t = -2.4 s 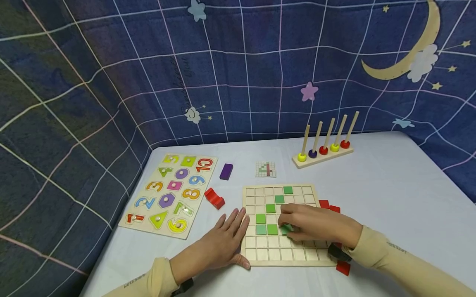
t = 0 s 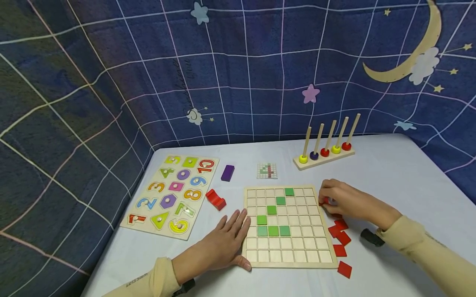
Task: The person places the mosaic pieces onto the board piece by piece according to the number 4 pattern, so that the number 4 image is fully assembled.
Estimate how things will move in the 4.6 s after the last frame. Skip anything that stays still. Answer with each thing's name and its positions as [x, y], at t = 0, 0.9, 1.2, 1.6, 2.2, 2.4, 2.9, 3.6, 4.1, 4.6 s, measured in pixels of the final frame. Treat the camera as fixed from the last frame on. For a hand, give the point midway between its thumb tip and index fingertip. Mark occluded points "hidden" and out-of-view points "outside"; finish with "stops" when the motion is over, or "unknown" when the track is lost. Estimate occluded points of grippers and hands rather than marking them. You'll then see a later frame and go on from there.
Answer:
red square mosaic tile: [326, 201] [291, 200] stops
red square mosaic tile: [336, 212] [336, 212] [336, 212] [336, 212] [336, 212] [335, 212] [332, 210] [295, 208] stops
right hand: [316, 206] [285, 205] [285, 205] [288, 204] [325, 213] [330, 217] [326, 216] [292, 211] stops

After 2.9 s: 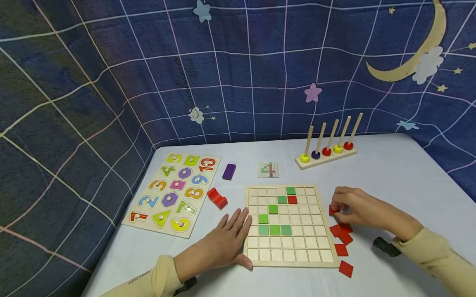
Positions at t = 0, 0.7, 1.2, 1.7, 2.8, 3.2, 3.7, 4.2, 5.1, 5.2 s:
red square mosaic tile: [334, 210] [296, 207] stops
red square mosaic tile: [345, 238] hidden hidden hidden [347, 239] [348, 238] [323, 222] [296, 216] stops
right hand: [327, 216] [294, 210] [288, 213] [291, 213] [339, 245] [339, 243] [316, 227] [287, 222] [289, 223] [292, 223]

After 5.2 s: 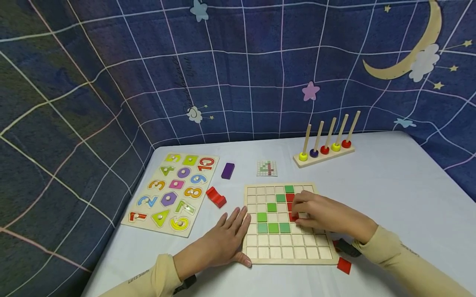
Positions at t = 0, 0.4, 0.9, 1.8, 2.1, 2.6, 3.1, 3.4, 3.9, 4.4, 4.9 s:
red square mosaic tile: [333, 227] [333, 227] [333, 226] [296, 222] [295, 227] stops
right hand: [291, 221] [321, 228] [328, 229] [293, 227] [290, 231] [291, 230] [294, 231] [304, 229] [337, 233] [340, 231] [332, 230]

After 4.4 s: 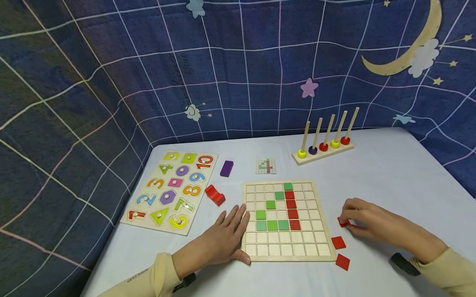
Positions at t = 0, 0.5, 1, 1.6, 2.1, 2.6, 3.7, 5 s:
red square mosaic tile: [344, 221] [338, 221] [302, 229] [296, 236] stops
red square mosaic tile: [338, 243] [338, 243] [338, 243] hidden hidden hidden [339, 242] [298, 248]
right hand: [339, 228] [331, 227] [299, 232] [290, 241] [290, 240] [303, 238] [336, 248] [296, 260]

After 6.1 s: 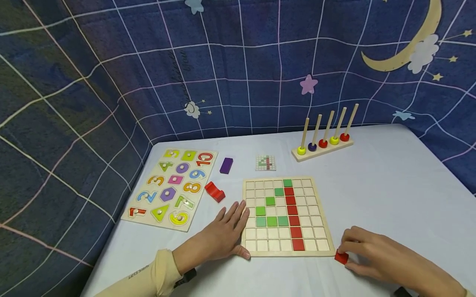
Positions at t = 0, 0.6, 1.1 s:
red square mosaic tile: [341, 257] [345, 250] [319, 216]
right hand: [333, 262] [335, 253] [312, 220]

